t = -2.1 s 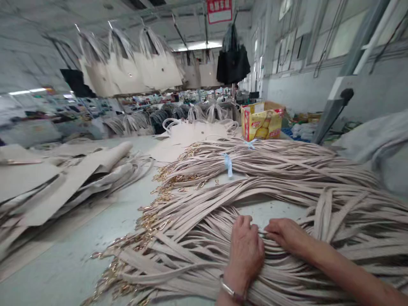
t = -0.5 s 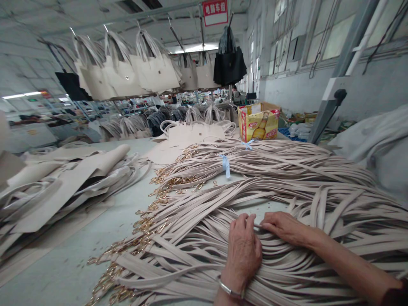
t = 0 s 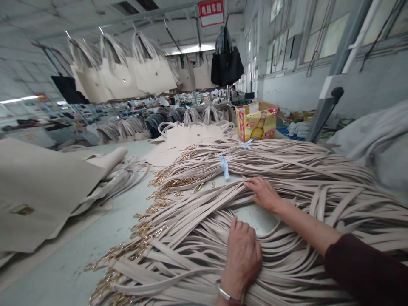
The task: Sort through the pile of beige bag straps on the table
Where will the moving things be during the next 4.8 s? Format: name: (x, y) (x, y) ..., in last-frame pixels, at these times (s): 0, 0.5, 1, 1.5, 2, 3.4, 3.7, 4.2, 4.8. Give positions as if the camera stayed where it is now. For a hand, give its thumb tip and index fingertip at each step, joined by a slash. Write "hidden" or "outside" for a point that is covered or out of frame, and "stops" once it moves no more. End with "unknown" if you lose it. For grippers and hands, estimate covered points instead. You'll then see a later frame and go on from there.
beige bag strap: (247, 184) (250, 186) (258, 218) hidden hidden hidden hidden hidden hidden
beige bag strap: hidden hidden hidden hidden hidden (246, 184) (256, 208) (254, 221) hidden
left hand: (253, 242)/(257, 242) (253, 243)/(258, 243) (254, 243)/(259, 220) (255, 243)/(259, 241) (254, 243)/(258, 241) (254, 242)/(258, 240) (255, 242)/(260, 235) (255, 239)/(259, 226) (261, 235)/(259, 238)
right hand: (255, 197)/(245, 185) (251, 190)/(249, 191) (266, 222)/(262, 224) (248, 200)/(247, 192) (250, 198)/(252, 199) (249, 189)/(246, 189) (262, 207)/(259, 210) (258, 228)/(255, 232) (255, 195)/(249, 191)

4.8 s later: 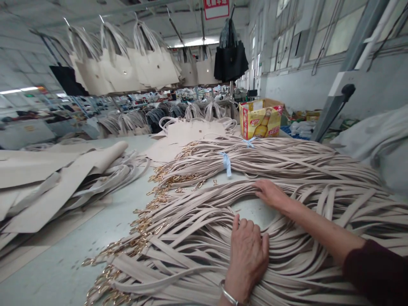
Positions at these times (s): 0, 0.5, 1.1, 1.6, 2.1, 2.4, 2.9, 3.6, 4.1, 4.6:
bunch of beige bag straps: (256, 251) (256, 250) (256, 250) (256, 250) (257, 246) (254, 241) (256, 235) (251, 231) (249, 229) (251, 232)
beige bag strap: hidden (251, 180) (254, 189) (260, 229) hidden hidden hidden hidden hidden hidden
beige bag strap: hidden hidden hidden hidden (257, 182) (258, 188) (263, 218) hidden hidden hidden
beige bag strap: hidden hidden hidden hidden hidden hidden hidden (254, 191) (255, 213) hidden
left hand: (265, 235)/(262, 239) (265, 235)/(262, 239) (265, 236)/(262, 240) (259, 236)/(260, 225) (260, 233)/(261, 235) (251, 228)/(256, 221) (257, 223)/(262, 223) (248, 219)/(255, 217) (249, 217)/(253, 219) (251, 218)/(253, 219)
right hand: (259, 194)/(252, 189) (255, 188)/(251, 186) (254, 191)/(254, 192) (262, 230)/(265, 238) (259, 192)/(255, 189) (262, 193)/(259, 195) (267, 223)/(267, 224) (257, 195)/(256, 196) (259, 213)/(258, 215) (254, 195)/(251, 194)

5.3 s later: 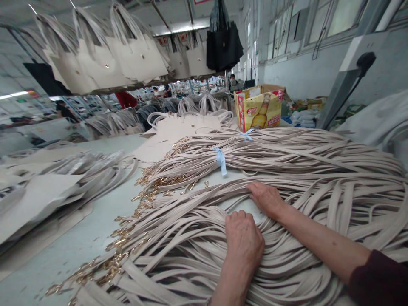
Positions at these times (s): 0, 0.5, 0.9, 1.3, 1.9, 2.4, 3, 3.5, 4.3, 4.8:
beige bag strap: hidden (248, 187) (249, 194) (254, 218) hidden hidden hidden hidden hidden hidden
beige bag strap: hidden hidden hidden hidden (255, 188) (253, 199) hidden hidden hidden hidden
beige bag strap: hidden hidden hidden hidden hidden hidden hidden hidden (252, 184) (257, 192)
left hand: (251, 227)/(252, 227) (251, 226)/(253, 227) (251, 226)/(253, 226) (251, 225)/(253, 224) (249, 226)/(252, 226) (245, 225)/(249, 214) (249, 226)/(252, 224) stops
right hand: (252, 194)/(249, 192) (251, 195)/(249, 195) (251, 196)/(250, 199) (259, 218)/(256, 220) (256, 194)/(257, 197) (261, 202)/(255, 202) (259, 193)/(254, 188) (260, 194)/(259, 195) (255, 193)/(254, 192) (259, 196)/(257, 197)

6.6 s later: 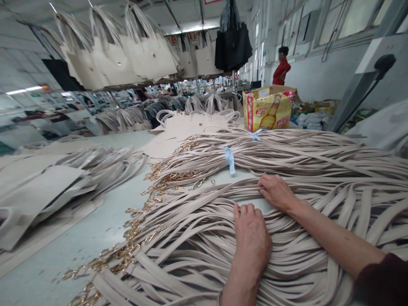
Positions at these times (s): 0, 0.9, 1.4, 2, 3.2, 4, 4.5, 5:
beige bag strap: hidden (259, 178) (260, 188) (262, 209) hidden hidden hidden hidden
beige bag strap: hidden hidden hidden hidden hidden (257, 178) (259, 188) (261, 205)
left hand: (260, 225)/(260, 216) (260, 225)/(260, 220) (259, 224)/(261, 218) (258, 222)/(261, 215) (259, 223)/(259, 216) (260, 223)/(260, 220) (260, 223)/(261, 219) (257, 221)/(259, 207)
right hand: (262, 190)/(261, 191) (260, 191)/(259, 187) (262, 193)/(262, 194) (265, 213)/(266, 216) (270, 201)/(264, 200) (260, 187)/(255, 180) (260, 191)/(260, 192) unknown

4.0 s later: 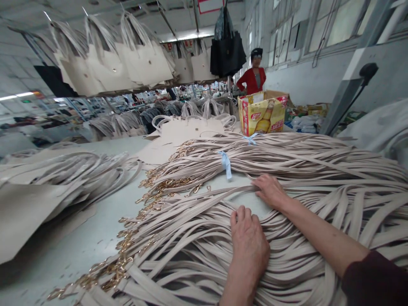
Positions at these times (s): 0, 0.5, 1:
beige bag strap: (254, 183) (256, 193) (259, 211)
left hand: (258, 229)/(258, 226) (258, 230)/(259, 226) (255, 227)/(256, 213)
right hand: (257, 192)/(252, 185) (257, 196)/(257, 197) unknown

